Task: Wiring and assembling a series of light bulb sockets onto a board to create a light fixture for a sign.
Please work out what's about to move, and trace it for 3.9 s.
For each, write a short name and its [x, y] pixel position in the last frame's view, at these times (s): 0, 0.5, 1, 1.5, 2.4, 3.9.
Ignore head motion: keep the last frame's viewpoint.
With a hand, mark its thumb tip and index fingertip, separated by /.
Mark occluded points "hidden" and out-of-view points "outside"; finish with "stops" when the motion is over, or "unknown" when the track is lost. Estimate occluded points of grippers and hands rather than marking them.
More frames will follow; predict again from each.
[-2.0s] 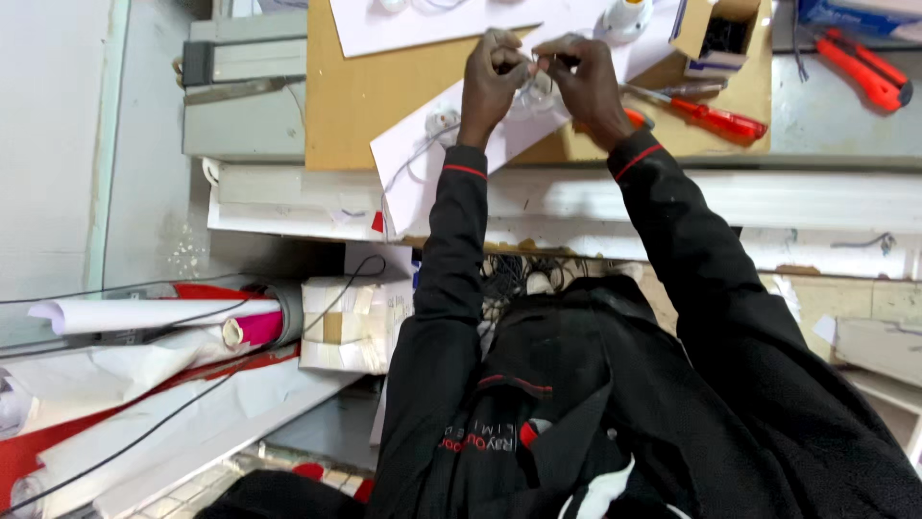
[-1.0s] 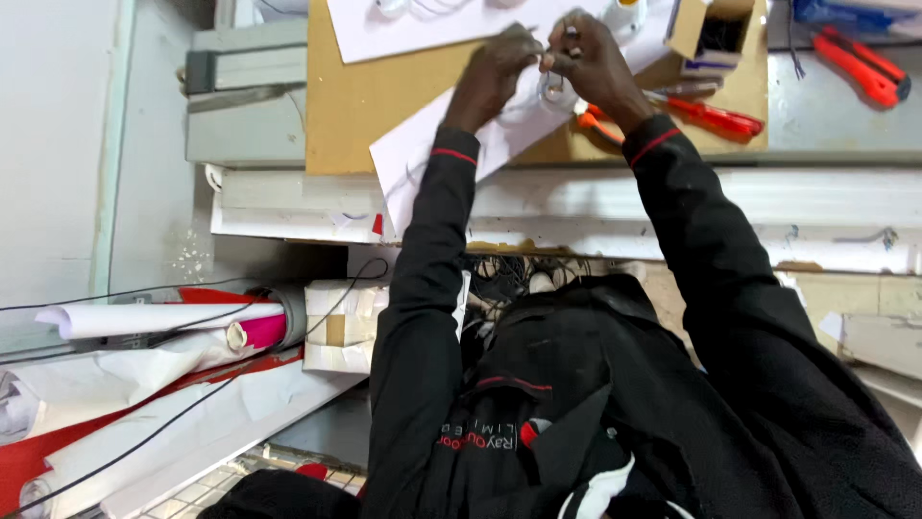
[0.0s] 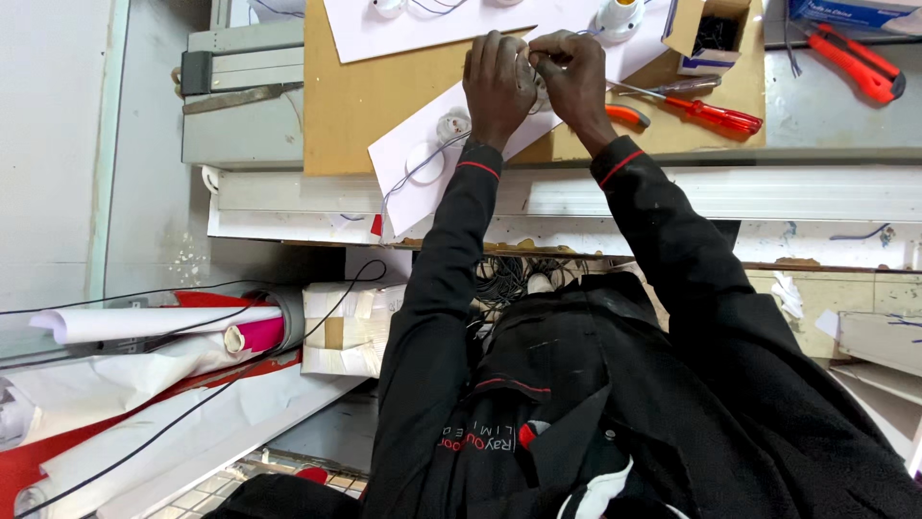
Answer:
white round bulb socket: [537, 92] [538, 81] [541, 77] [541, 78] [520, 73] [520, 70]
clear-handled tester screwdriver: [677, 87] [677, 87] [677, 87] [677, 87] [651, 102] [542, 45]
thin blue wires: [530, 61] [540, 52] [543, 52] [547, 43] [524, 55] hidden
left hand: [519, 47]/[521, 55] [534, 58]/[513, 11] [548, 98]/[534, 46] [568, 101]/[542, 46] [542, 98]/[509, 53] [544, 98]/[524, 80]
right hand: [530, 58]/[523, 53] [534, 44]/[541, 39] [546, 30]/[557, 34] [553, 41]/[561, 40] [669, 84]/[667, 88] [567, 31]/[556, 36]

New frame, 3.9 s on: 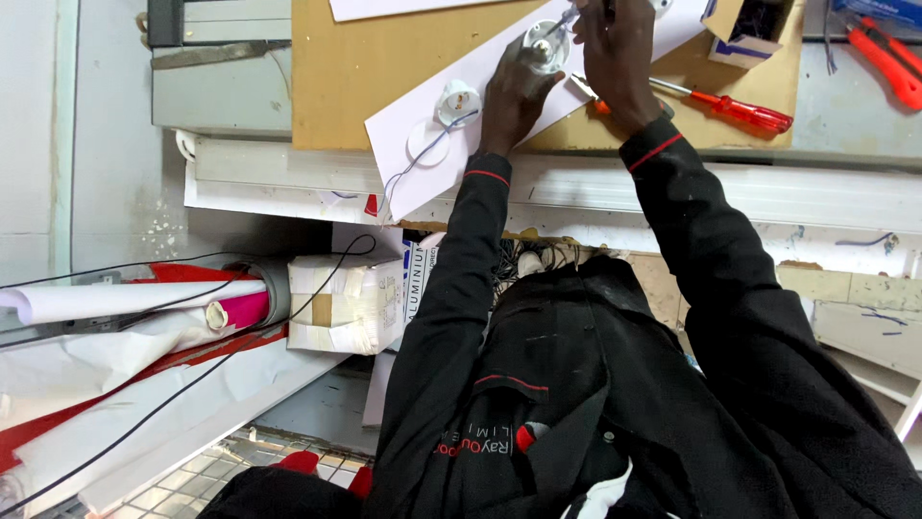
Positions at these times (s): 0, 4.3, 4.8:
left hand: [560, 75]/[539, 53] [571, 71]/[537, 27] [570, 74]/[532, 27]

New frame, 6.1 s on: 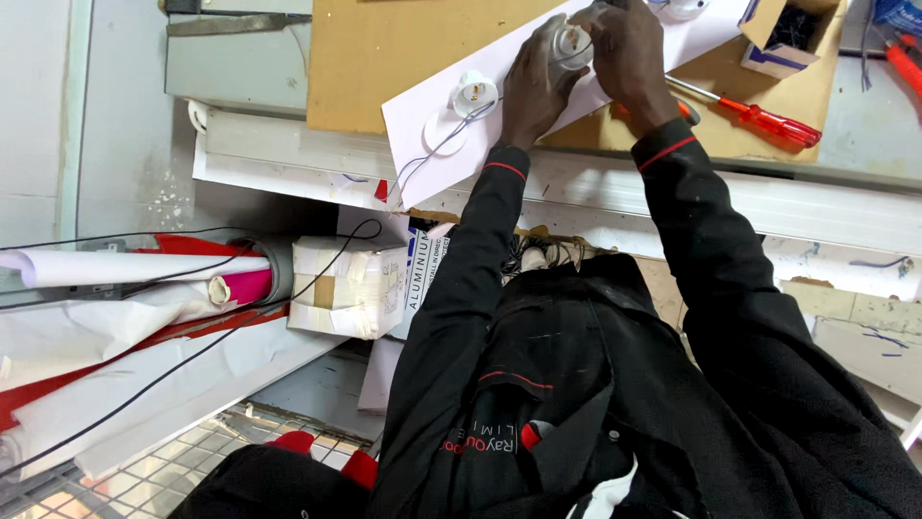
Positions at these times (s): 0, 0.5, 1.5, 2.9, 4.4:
thin blue wires: [572, 23] hidden hidden [575, 25] [567, 44]
right hand: [592, 26]/[574, 19] [591, 30]/[585, 18] [588, 36]/[595, 34] [593, 23]/[581, 27] unknown

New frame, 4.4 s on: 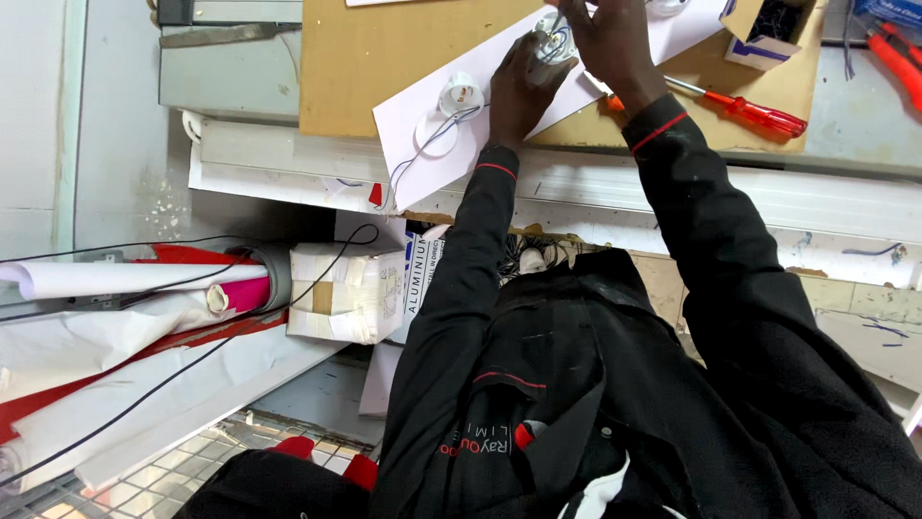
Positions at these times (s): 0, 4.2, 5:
thin blue wires: [549, 46] hidden [553, 26]
left hand: [573, 64]/[545, 36] [571, 73]/[538, 38] [543, 32]/[546, 31]

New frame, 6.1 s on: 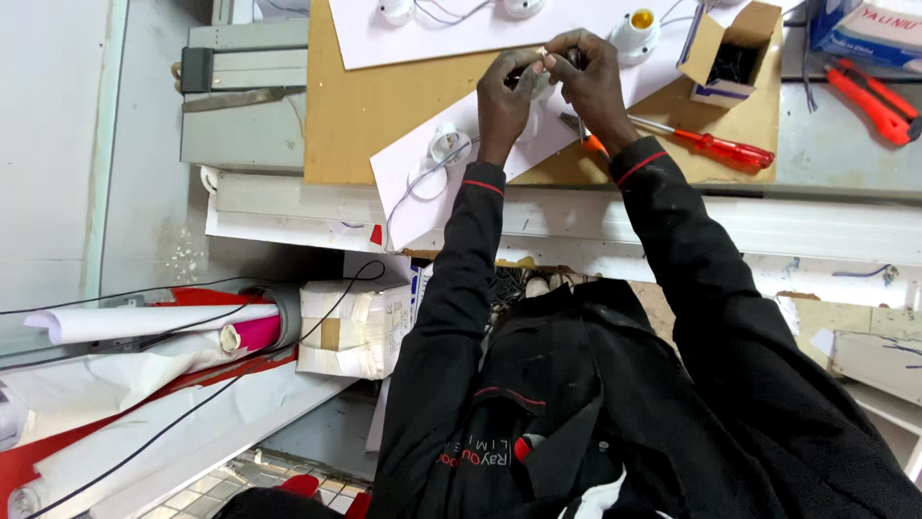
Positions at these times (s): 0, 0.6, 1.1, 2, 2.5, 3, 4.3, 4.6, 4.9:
clear-handled tester screwdriver: [575, 61] [574, 67] [571, 68] [572, 76] [578, 108] hidden [574, 77] [578, 64] [546, 62]
thin blue wires: [543, 55] [542, 67] [536, 69] [536, 74] [546, 83] [554, 70] [544, 68] [523, 70] [523, 70]
left hand: [538, 67]/[542, 60] [532, 72]/[540, 68] [533, 65]/[540, 61] [529, 72]/[526, 72] [556, 118]/[518, 79] [557, 107]/[525, 73] [556, 99]/[523, 72] [554, 99]/[530, 80] [553, 97]/[528, 78]
right hand: [544, 57]/[547, 53] [540, 63]/[546, 63] [539, 66]/[552, 56] [536, 75]/[536, 74] [551, 74]/[551, 75] [558, 90]/[551, 91] [559, 80]/[554, 73] [574, 28]/[597, 48] [557, 30]/[562, 41]

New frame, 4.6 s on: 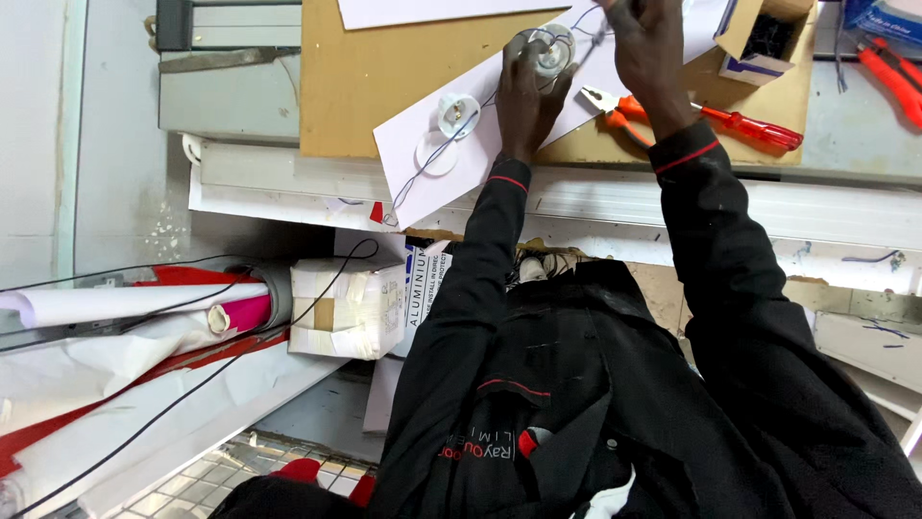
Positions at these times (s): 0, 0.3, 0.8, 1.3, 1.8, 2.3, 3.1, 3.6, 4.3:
clear-handled tester screwdriver: [602, 29] [568, 26] [565, 22] [563, 23] [569, 4] [564, 5] [551, 19] [559, 11] [560, 3]
right hand: outside/[625, 12] outside/[587, 2] outside/[582, 4] outside/[572, 4] [555, 3]/[561, 3] [549, 7]/outside [553, 3]/outside outside outside

